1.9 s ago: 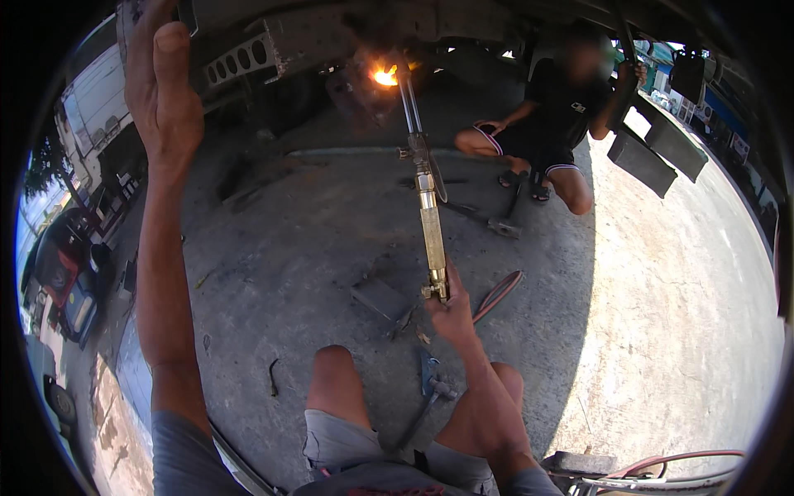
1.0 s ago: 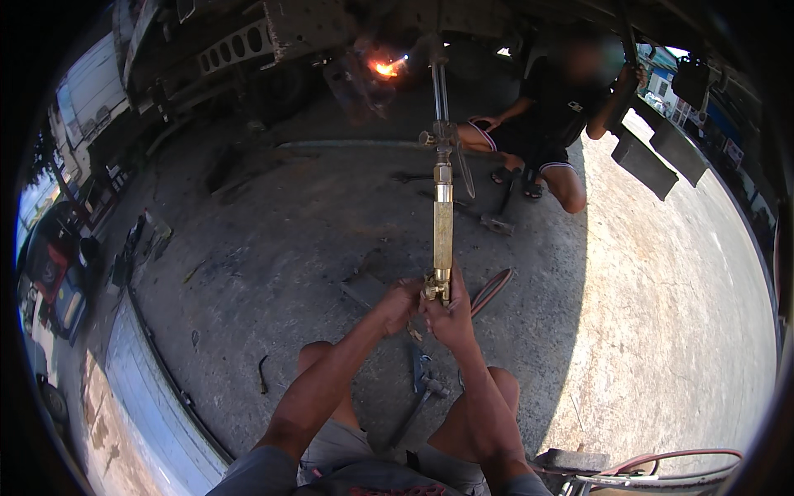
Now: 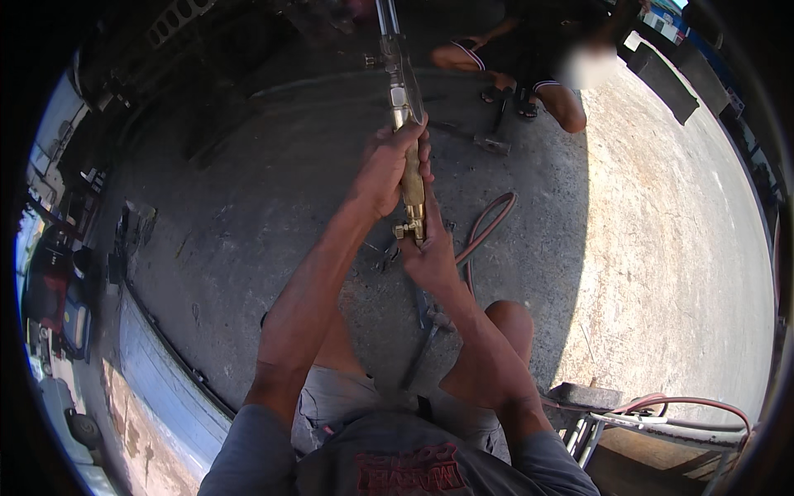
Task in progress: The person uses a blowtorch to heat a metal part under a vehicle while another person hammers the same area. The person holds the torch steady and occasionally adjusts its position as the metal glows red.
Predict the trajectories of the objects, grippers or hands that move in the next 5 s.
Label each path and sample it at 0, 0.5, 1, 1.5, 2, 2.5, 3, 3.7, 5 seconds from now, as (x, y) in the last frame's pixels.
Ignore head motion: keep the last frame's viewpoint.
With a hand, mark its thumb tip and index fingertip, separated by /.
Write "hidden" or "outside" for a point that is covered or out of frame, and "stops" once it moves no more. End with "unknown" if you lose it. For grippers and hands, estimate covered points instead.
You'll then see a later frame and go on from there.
brass and steel gas cutting torch: (399, 102) (381, 137) (381, 127) (361, 124) (315, 112) (316, 112) (317, 124) (317, 129) (312, 129)
ball-peen hammer with dark metal handle: (426, 343) (424, 342) (437, 337) (547, 146) outside outside (404, 8) outside hidden
left hand: (421, 114)/(424, 136) (415, 144)/(398, 164) (409, 145)/(393, 174) (393, 139)/(385, 168) (351, 149)/(343, 179) (361, 153)/(348, 193) (360, 166)/(345, 211) (360, 172)/(342, 214) (351, 170)/(336, 207)
right hand: (406, 236)/(427, 178) (441, 317)/(444, 329) (428, 338)/(427, 341) (515, 207)/(504, 204) outside/(484, 3) (471, 13)/(452, 39) (387, 43)/(395, 69) outside/(443, 9) unknown

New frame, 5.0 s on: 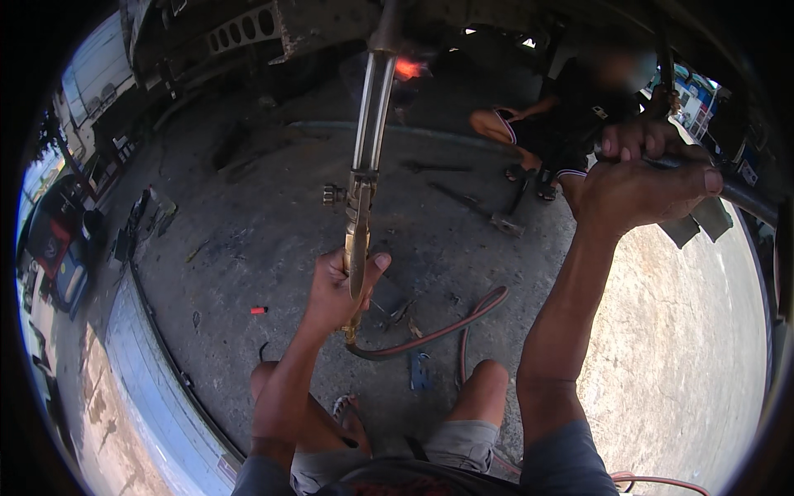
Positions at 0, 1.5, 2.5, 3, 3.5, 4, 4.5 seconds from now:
brass and steel gas cutting torch: (359, 208) (352, 204) (343, 202) (341, 205) (364, 203) (346, 205) (359, 199)
ball-peen hammer with dark metal handle: (738, 192) (575, 109) (502, 115) (458, 109) (535, 90) (619, 114) (517, 104)
right hand: (706, 158)/(657, 136) (505, 116)/(495, 124) (494, 156)/(484, 178) (455, 139)/(456, 154) (483, 122)/(489, 127) (584, 125)/(554, 127) (504, 146)/(483, 165)

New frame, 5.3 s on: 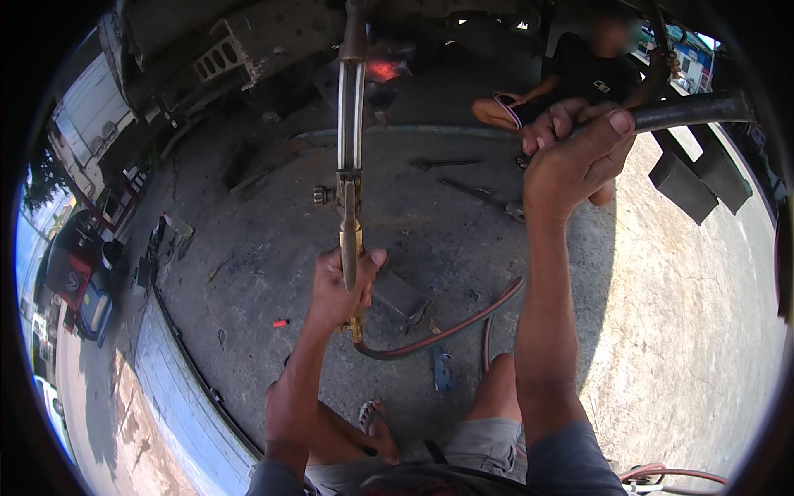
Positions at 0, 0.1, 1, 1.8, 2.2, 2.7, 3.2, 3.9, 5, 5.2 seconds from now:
brass and steel gas cutting torch: (350, 207) (354, 206) (336, 205) (356, 211) (349, 237) (442, 233) (403, 199) (391, 202) (406, 204) (407, 203)
ball-peen hammer with dark metal handle: (676, 113) (604, 84) (496, 113) (469, 231) (539, 318) (543, 370) (549, 370) (502, 419) stops
left hand: (383, 250)/(366, 276) (387, 249)/(370, 275) (372, 246)/(356, 274) (387, 260)/(370, 288) (378, 286)/(366, 309) (439, 282)/(427, 294) (431, 220)/(416, 252) (416, 218)/(403, 244) (432, 216)/(417, 233) (433, 217)/(416, 235)
right hand: (625, 106)/(585, 89) (537, 86)/(512, 82) (483, 147)/(487, 165) (460, 272)/(464, 280) (528, 337)/(525, 352) (535, 380)/(536, 385) (544, 383)/(545, 382) (560, 376)/(566, 364) (405, 381)/(408, 359) (412, 383)/(416, 363)

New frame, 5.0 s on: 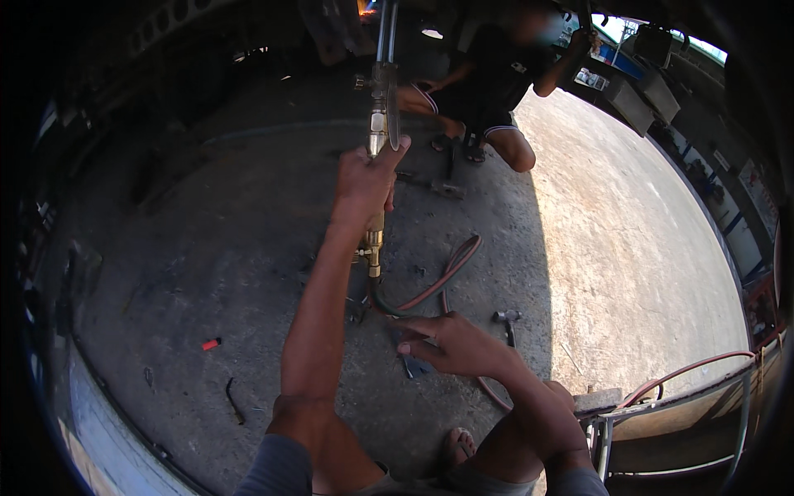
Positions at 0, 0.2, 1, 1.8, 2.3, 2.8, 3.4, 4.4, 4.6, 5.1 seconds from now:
left hand: (410, 139)/(389, 165) (412, 140)/(389, 167) (413, 147)/(393, 175) (410, 149)/(392, 181) (405, 149)/(391, 174) (407, 150)/(394, 177) (407, 150)/(388, 173) (409, 158)/(388, 179) (410, 155)/(392, 177) (416, 152)/(399, 172)
right hand: (404, 351)/(396, 327) (410, 354)/(403, 332) (447, 321)/(444, 308) (462, 329)/(458, 314) (457, 333)/(460, 320) (453, 337)/(453, 322) (453, 339)/(452, 324) stops

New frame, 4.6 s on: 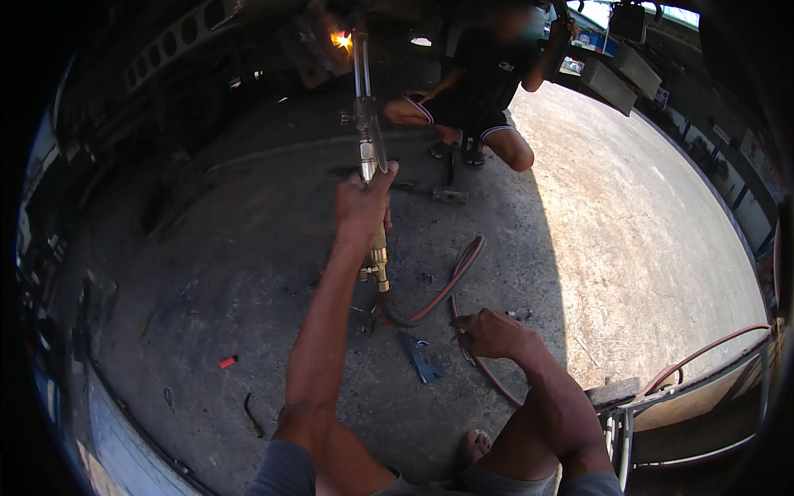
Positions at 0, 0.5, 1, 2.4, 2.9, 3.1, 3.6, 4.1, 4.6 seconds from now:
brass and steel gas cutting torch: (367, 151) (372, 151) (377, 151) (385, 146) (383, 132) (366, 131) (356, 135) (351, 134) (358, 133)
left hand: (397, 165)/(383, 188) (402, 162)/(389, 182) (406, 162)/(392, 182) (415, 158)/(403, 182) (416, 145)/(400, 173) (399, 142)/(383, 169) (387, 143)/(370, 169) stops
right hand: (456, 343)/(456, 327) (456, 344)/(457, 329) (457, 344)/(458, 327) (460, 343)/(460, 324) (458, 343)/(458, 325) (460, 344)/(461, 325) (462, 350)/(462, 334) stops

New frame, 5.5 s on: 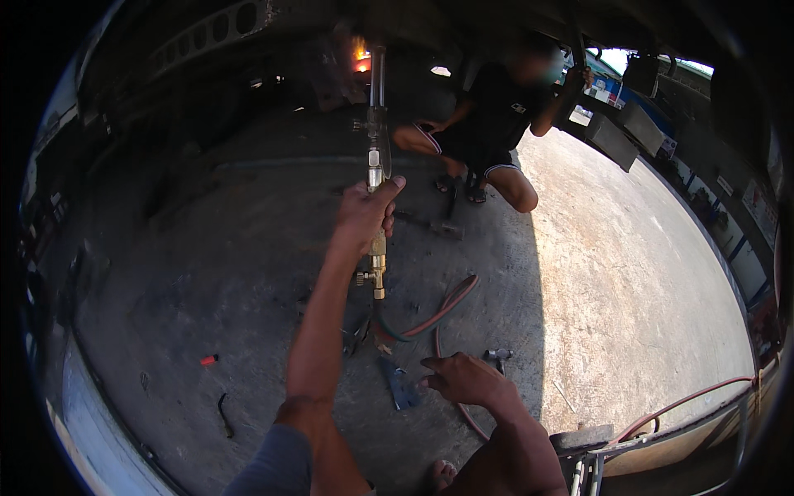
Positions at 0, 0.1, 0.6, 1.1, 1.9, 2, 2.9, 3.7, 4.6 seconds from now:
brass and steel gas cutting torch: (375, 161) (377, 161) (383, 162) (382, 162) (376, 162) (378, 161) (375, 162) (381, 159) (359, 151)
left hand: (405, 179)/(389, 194) (405, 179)/(389, 195) (408, 183)/(391, 198) (406, 182)/(391, 196) (402, 184)/(388, 195) (403, 184)/(388, 195) (399, 184)/(385, 195) (411, 184)/(392, 193) (388, 178)/(371, 198)
right hand: (424, 384)/(427, 365) (422, 384)/(426, 364) (414, 386)/(414, 367) (408, 383)/(411, 363) (393, 381)/(393, 362) (392, 381)/(391, 359) (399, 384)/(397, 362) (524, 372)/(524, 375) (495, 402)/(501, 399)

